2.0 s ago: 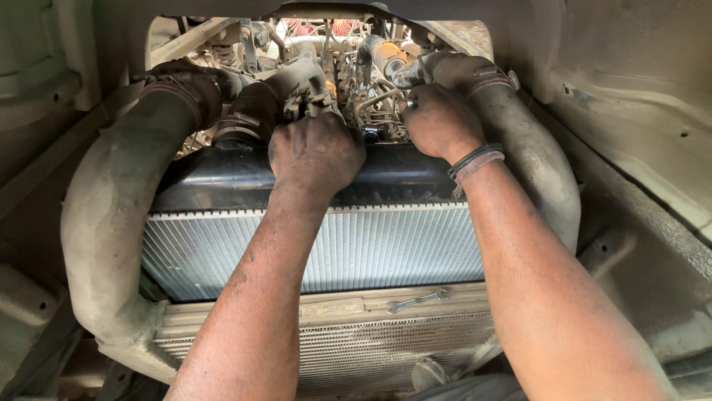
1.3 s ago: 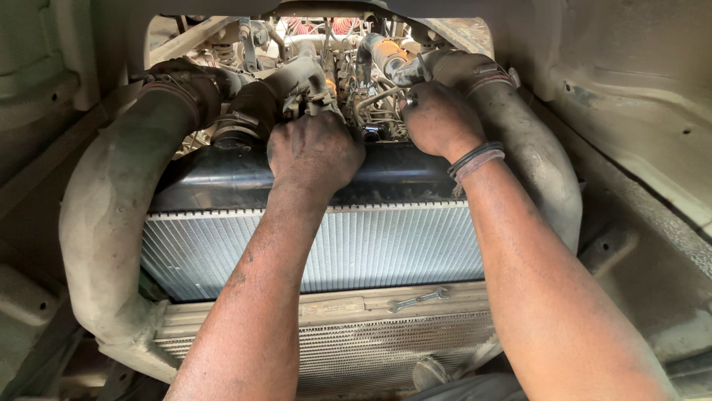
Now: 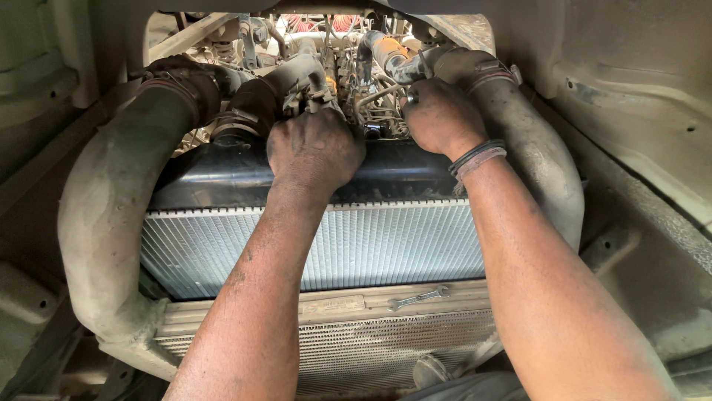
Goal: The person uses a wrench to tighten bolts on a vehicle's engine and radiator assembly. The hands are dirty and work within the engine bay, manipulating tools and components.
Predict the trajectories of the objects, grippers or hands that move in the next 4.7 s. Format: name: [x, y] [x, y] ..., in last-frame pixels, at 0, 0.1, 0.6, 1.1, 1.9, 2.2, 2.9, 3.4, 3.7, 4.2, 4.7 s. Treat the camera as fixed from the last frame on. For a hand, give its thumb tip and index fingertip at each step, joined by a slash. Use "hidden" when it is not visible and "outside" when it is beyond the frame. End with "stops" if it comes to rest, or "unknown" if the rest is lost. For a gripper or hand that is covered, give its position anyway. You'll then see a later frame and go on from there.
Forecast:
left hand: [351, 128]/[326, 133] [350, 130]/[326, 137] [349, 132]/[323, 135] [346, 131]/[324, 135] [350, 132]/[324, 134] [350, 132]/[325, 132] [348, 131]/[325, 134] [355, 130]/[335, 153] [351, 156]/[336, 140] [373, 277]/[378, 272] [338, 306]/[323, 301]

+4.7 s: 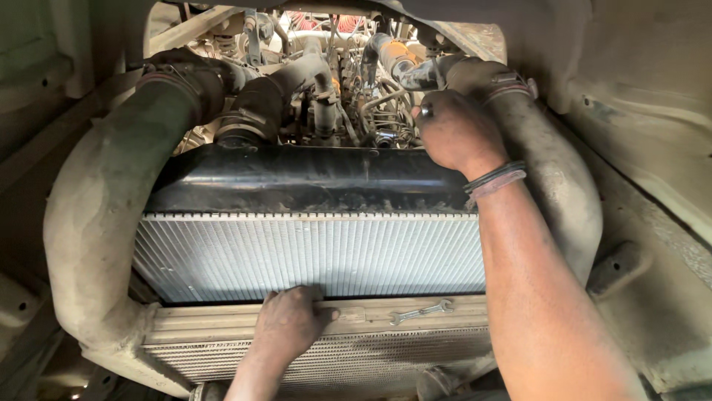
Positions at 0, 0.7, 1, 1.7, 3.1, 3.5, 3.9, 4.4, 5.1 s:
left hand: [337, 313]/[321, 307] [326, 314]/[322, 304] [359, 316]/[327, 314] [374, 312]/[339, 323] [363, 311]/[333, 306] [371, 310]/[338, 315] [329, 302]/[303, 306] [336, 302]/[305, 315] [315, 312]/[288, 298]

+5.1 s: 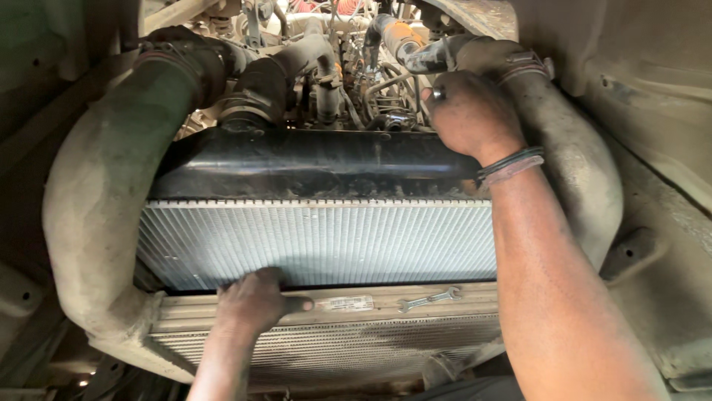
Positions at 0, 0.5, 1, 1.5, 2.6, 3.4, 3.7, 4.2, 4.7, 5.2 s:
left hand: [320, 304]/[292, 290] [336, 306]/[316, 302] [356, 310]/[330, 290] [361, 304]/[338, 300] [385, 336]/[390, 289] [343, 339]/[318, 329] [388, 328]/[377, 287] [360, 323]/[348, 281] [339, 350]/[321, 333] [335, 354]/[322, 309]

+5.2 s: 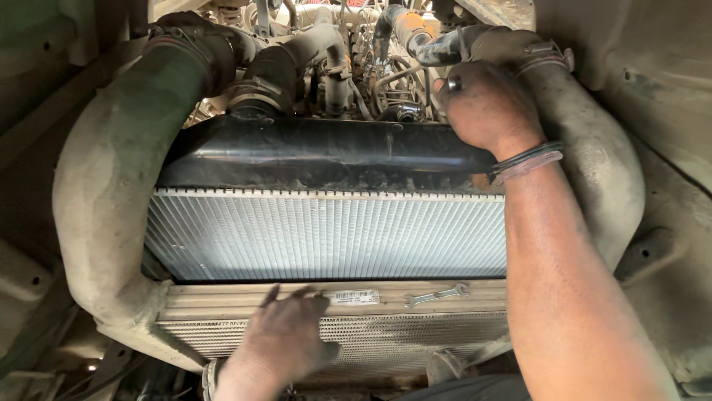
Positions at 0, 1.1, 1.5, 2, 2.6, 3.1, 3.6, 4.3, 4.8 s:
left hand: [340, 343]/[328, 298] [304, 340]/[305, 288] [368, 359]/[341, 294] [364, 356]/[353, 289] [345, 279]/[354, 276] [370, 287]/[354, 285] [371, 289]/[356, 284] stops

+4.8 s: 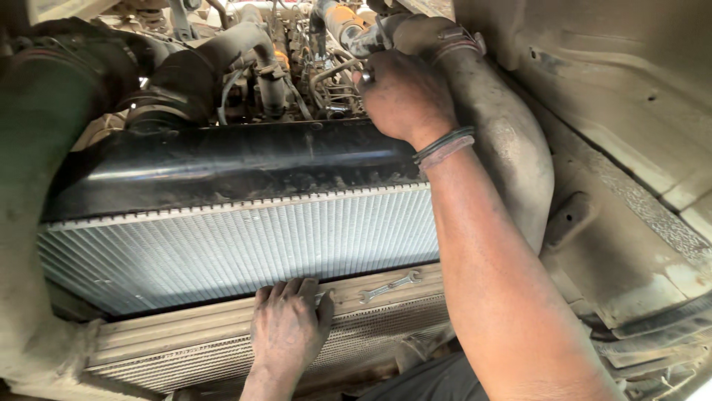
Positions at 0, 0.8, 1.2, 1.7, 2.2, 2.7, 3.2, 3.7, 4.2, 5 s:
long silver ring wrench: [367, 76] [371, 75] [373, 74] [488, 71] [335, 275] [299, 290] [315, 285] stops
left hand: [324, 295]/[311, 287] [322, 294]/[309, 292] [320, 295]/[308, 287] [321, 298]/[307, 298] [281, 280]/[306, 283] [260, 302]/[266, 309] [302, 285]/[292, 296] stops
right hand: [356, 73]/[370, 79] [357, 72]/[375, 79] [362, 72]/[375, 84] [455, 49]/[449, 48] [357, 251]/[343, 271] [330, 297]/[338, 292] [323, 293]/[334, 283] [316, 301]/[327, 290] stops

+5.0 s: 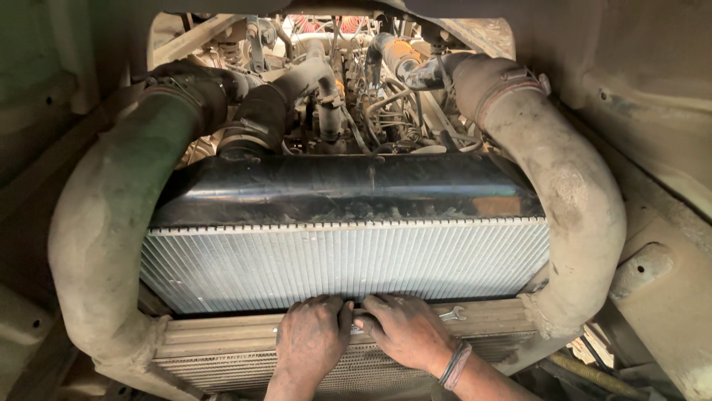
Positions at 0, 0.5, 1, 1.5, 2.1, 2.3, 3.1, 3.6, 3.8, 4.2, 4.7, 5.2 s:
left hand: [347, 304]/[335, 320] [346, 306]/[335, 319] [349, 306]/[338, 316] [349, 309]/[337, 319] [348, 312]/[338, 322] [348, 307]/[337, 323] [348, 306]/[338, 321] [349, 311]/[339, 319] [347, 312]/[336, 318] [348, 317]/[337, 320] [348, 322]/[337, 326] [350, 313]/[340, 316]
right hand: [358, 324]/[371, 314] [358, 326]/[370, 314] [360, 324]/[372, 313] [360, 328]/[369, 313] [359, 327]/[371, 314] [359, 325]/[370, 314] [361, 326]/[370, 314] [360, 328]/[368, 317] [361, 330]/[367, 313] [359, 336]/[366, 317] [359, 340]/[370, 322] [359, 332]/[369, 317]

